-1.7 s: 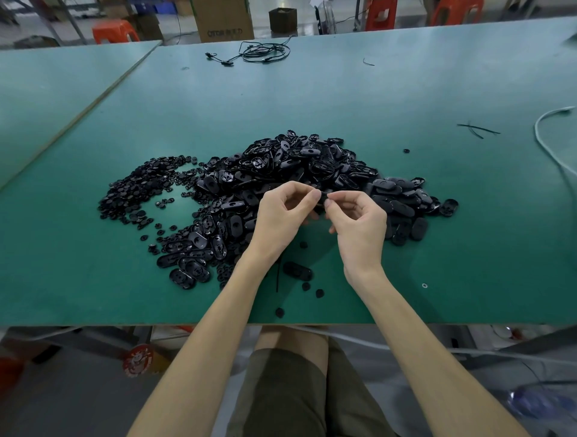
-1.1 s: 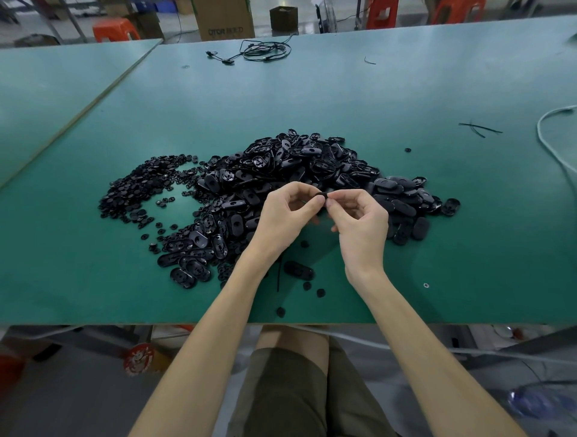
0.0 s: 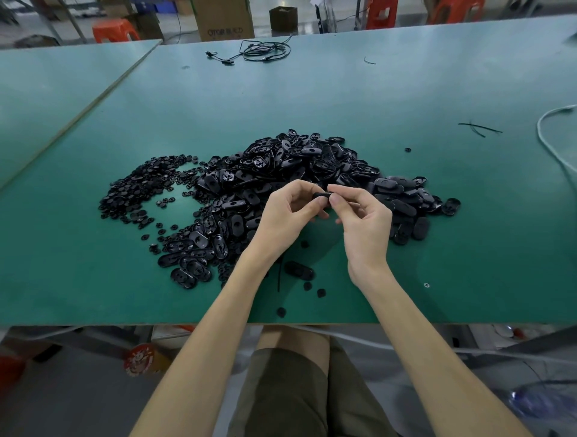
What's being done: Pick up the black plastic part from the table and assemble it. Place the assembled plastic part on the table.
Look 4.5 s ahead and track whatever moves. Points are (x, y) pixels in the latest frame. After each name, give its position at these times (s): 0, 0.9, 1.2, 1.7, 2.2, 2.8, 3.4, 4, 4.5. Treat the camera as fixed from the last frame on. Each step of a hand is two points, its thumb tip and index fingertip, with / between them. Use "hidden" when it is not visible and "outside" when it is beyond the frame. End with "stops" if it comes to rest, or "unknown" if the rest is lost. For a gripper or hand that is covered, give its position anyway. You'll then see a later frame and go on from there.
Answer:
black oval plastic part: hidden hidden hidden hidden hidden (294, 226) (296, 227) (331, 197) (298, 181)
left hand: (320, 201)/(319, 197) (316, 207)/(320, 199) (318, 204)/(321, 196) (317, 203)/(318, 195) (317, 198)/(318, 188) (290, 189)/(300, 177) (290, 192)/(297, 177) (322, 194)/(326, 188) (283, 182)/(298, 180)
right hand: (333, 199)/(330, 188) (326, 203)/(324, 195) (331, 202)/(329, 193) (332, 202)/(328, 192) (337, 199)/(330, 190) (353, 198)/(378, 161) (290, 229)/(293, 222) (344, 189)/(330, 198) (309, 210)/(317, 209)

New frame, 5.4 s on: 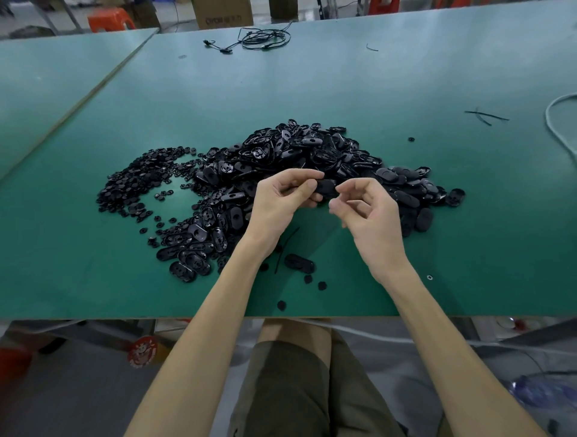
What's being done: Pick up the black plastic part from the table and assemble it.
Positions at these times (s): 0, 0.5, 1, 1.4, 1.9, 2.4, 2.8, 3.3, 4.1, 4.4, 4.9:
black oval plastic part: (325, 187) (330, 188) (335, 191) (336, 193) (337, 194) (338, 195) (340, 195) (334, 195) (332, 196) (333, 197) (324, 200)
left hand: (311, 186)/(317, 178) (320, 198)/(323, 183) (327, 201)/(324, 189) (331, 203)/(331, 193) (329, 199)/(330, 195) (330, 199)/(331, 194) (330, 201)/(331, 194) (324, 197)/(332, 186) (330, 202)/(331, 195) (331, 202)/(330, 196) (324, 207)/(328, 200)
right hand: (330, 204)/(338, 192) (342, 198)/(343, 186) (344, 195)/(353, 185) (342, 196)/(351, 190) (340, 196)/(351, 190) (342, 194)/(351, 189) (342, 194)/(355, 191) (344, 193)/(346, 188) (337, 196)/(340, 191) (339, 197)/(339, 192) (330, 203)/(333, 200)

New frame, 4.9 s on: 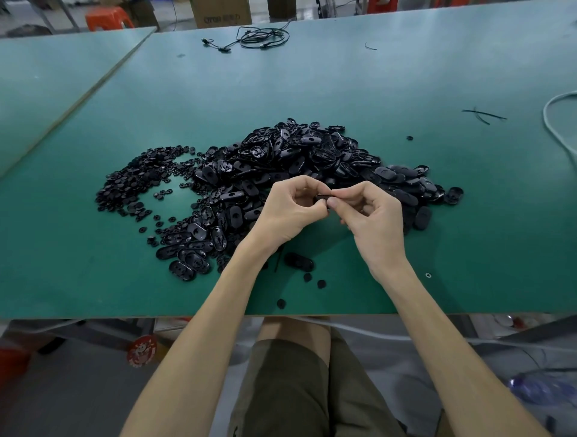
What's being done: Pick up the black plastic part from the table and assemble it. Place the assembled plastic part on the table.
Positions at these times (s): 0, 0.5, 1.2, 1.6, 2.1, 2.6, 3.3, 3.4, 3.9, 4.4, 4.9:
black oval plastic part: (323, 198) (330, 194) (369, 174) hidden hidden hidden hidden hidden hidden hidden hidden
black oval plastic part: hidden hidden hidden hidden (306, 199) (267, 160) (268, 158) (275, 156) (297, 161) (288, 160) (279, 157)
left hand: (323, 205)/(327, 198) (327, 202)/(327, 194) (313, 190)/(318, 169) (310, 200)/(319, 179) (317, 201)/(318, 200) (265, 162)/(274, 160) (268, 161)/(278, 158) (274, 161)/(285, 157) (294, 163)/(306, 164) (286, 162)/(297, 161) (279, 161)/(288, 157)
right hand: (330, 202)/(332, 198) (337, 197)/(336, 190) (371, 187)/(382, 162) (374, 192)/(395, 160) (327, 207)/(326, 197) (287, 249)/(290, 229) (284, 244)/(293, 232) (284, 241)/(291, 225) (292, 233)/(303, 236) (284, 245)/(285, 240) (281, 251)/(281, 244)

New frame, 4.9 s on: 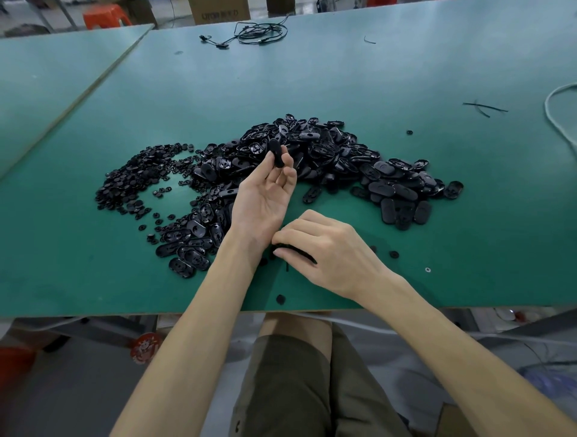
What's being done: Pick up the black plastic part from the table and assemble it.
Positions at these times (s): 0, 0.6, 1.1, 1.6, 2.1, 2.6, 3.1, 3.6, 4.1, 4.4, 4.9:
black oval plastic part: (277, 153) (318, 171) (330, 182) (330, 181) (340, 184) (336, 184) (331, 188) (334, 184) (334, 189) (329, 191) (331, 196)
left hand: (277, 157)/(286, 153) (306, 169)/(317, 166) (321, 186)/(327, 172) (322, 182)/(329, 173) (332, 193)/(336, 180) (330, 192)/(336, 180) (325, 193)/(329, 184) (327, 194)/(333, 183) (327, 192)/(332, 183) (326, 193)/(329, 185) (323, 193)/(334, 189)
right hand: (280, 247)/(280, 240) (320, 199)/(318, 192) (341, 188)/(346, 180) (341, 188)/(343, 184) (344, 187)/(349, 185) (343, 187)/(346, 186) (343, 190)/(331, 181) (346, 187)/(341, 171) (345, 186)/(339, 172) (340, 192)/(333, 179) (342, 195)/(329, 192)

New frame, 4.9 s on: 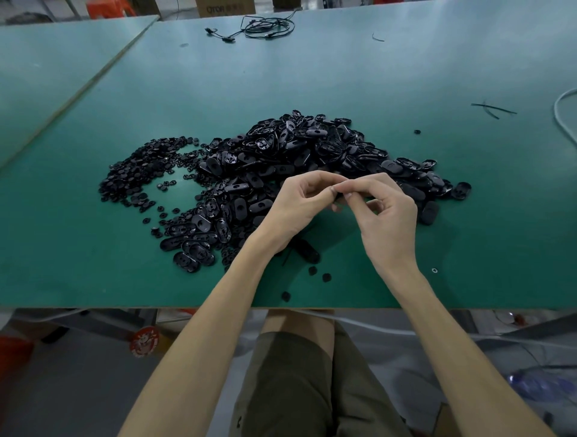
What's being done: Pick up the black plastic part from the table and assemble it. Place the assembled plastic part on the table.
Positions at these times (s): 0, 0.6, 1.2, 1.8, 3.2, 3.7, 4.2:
black oval plastic part: (339, 194) (339, 196) (338, 198) (339, 194) (393, 168) stops
left hand: (331, 191)/(342, 186) (327, 193)/(339, 184) (324, 200)/(344, 185) (336, 192)/(342, 179) (320, 189)/(316, 183) (270, 155)/(283, 153) (279, 150)/(288, 158)
right hand: (350, 192)/(337, 190) (352, 194)/(337, 190) (348, 198)/(334, 193) (352, 193)/(341, 188) (335, 196)/(335, 188) (295, 234)/(294, 221) (304, 230)/(305, 232)

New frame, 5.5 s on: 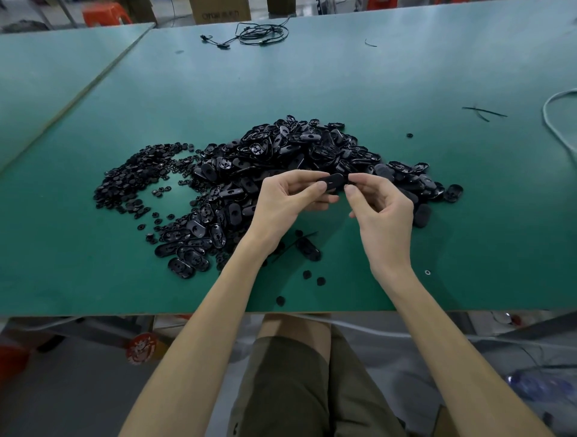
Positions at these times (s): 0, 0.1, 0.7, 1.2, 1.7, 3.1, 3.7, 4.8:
black oval plastic part: (334, 182) (332, 183) (336, 183) (338, 183) (339, 188) (329, 192) (334, 196) hidden
left hand: (322, 187)/(326, 177) (322, 186)/(326, 177) (328, 190)/(328, 183) (330, 191)/(332, 185) (332, 198)/(333, 191) (322, 199)/(326, 197) (330, 196)/(328, 193) (287, 192)/(296, 175)
right hand: (351, 187)/(348, 178) (349, 186)/(345, 182) (350, 187)/(350, 178) (348, 187)/(347, 182) (349, 188)/(348, 188) (340, 194)/(334, 186) (345, 195)/(331, 191) (362, 194)/(364, 165)

